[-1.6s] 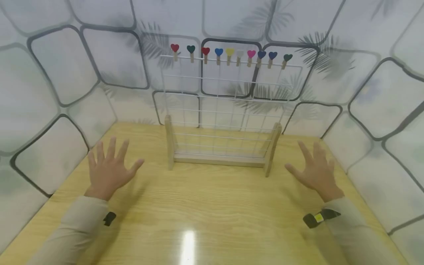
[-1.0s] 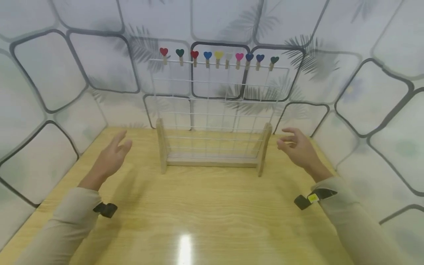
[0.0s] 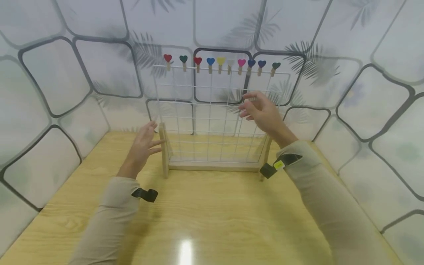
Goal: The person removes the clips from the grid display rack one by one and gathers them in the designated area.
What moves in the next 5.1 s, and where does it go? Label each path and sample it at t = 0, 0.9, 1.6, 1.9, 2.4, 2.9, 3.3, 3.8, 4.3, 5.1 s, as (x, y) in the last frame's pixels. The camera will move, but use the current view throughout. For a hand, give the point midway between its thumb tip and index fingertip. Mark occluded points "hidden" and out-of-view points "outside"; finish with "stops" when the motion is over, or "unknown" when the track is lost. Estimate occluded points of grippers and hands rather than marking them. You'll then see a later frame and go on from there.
red heart wooden clip: (168, 61) (168, 61) (168, 61) (168, 62) (166, 61) (166, 59) (176, 68) (215, 87) (249, 112) (276, 147)
right hand: (243, 100) (203, 68) (171, 46) (165, 52) (166, 61) (165, 57) (177, 66) (215, 85) (248, 109) (275, 145)

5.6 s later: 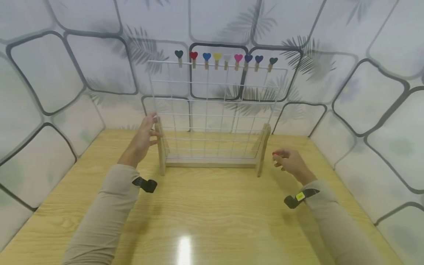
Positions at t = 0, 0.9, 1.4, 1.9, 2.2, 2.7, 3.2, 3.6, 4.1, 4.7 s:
red heart wooden clip: (274, 157) (275, 170) stops
right hand: (272, 156) (274, 169) (273, 170) (273, 170) (276, 168) (280, 146) (267, 127) (246, 106) (219, 74) (184, 49)

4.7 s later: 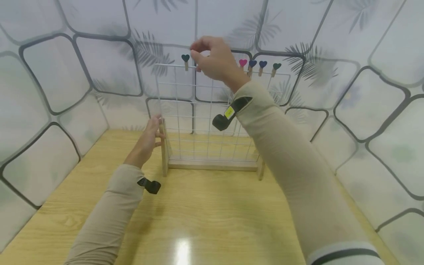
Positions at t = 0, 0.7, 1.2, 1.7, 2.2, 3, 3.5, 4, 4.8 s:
green heart wooden clip: (185, 61) (185, 62) (188, 58) (213, 87) (240, 110) (267, 131) (280, 142) (285, 155) (287, 172)
right hand: (190, 53) (186, 61) (190, 56) (214, 85) (240, 108) (266, 129) (279, 138) (283, 153) (287, 170)

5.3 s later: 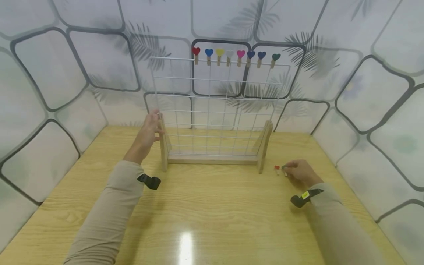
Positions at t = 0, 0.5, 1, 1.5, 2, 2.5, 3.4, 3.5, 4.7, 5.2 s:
red heart wooden clip: (196, 54) (196, 54) (196, 54) (196, 54) (196, 54) (196, 54) (195, 54) (195, 54) (203, 66) (239, 98)
right hand: (283, 170) (284, 168) (283, 148) (268, 128) (251, 108) (230, 80) (192, 47) (192, 48) (202, 62) (236, 98)

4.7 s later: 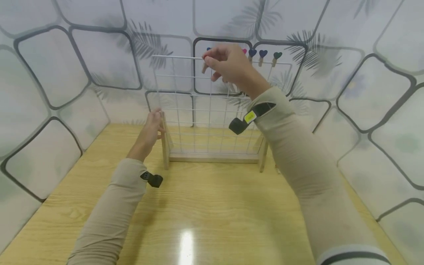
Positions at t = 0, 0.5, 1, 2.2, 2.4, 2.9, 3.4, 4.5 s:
red heart wooden clip: (205, 64) (240, 97) (271, 122) (293, 165) (292, 168) stops
right hand: (204, 61) (238, 96) (269, 119) (292, 163) (291, 167) (290, 167) (290, 145) (241, 75)

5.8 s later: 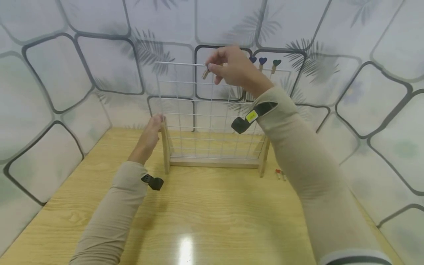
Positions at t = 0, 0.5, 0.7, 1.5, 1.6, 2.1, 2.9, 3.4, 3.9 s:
blue heart wooden clip: (207, 71) (239, 109) (256, 134) (287, 165) (290, 167) (297, 173) (298, 174) (298, 174) hidden
right hand: (209, 67) (237, 108) (253, 134) (285, 160) (288, 163) (296, 170) (285, 138) (263, 103) (242, 67)

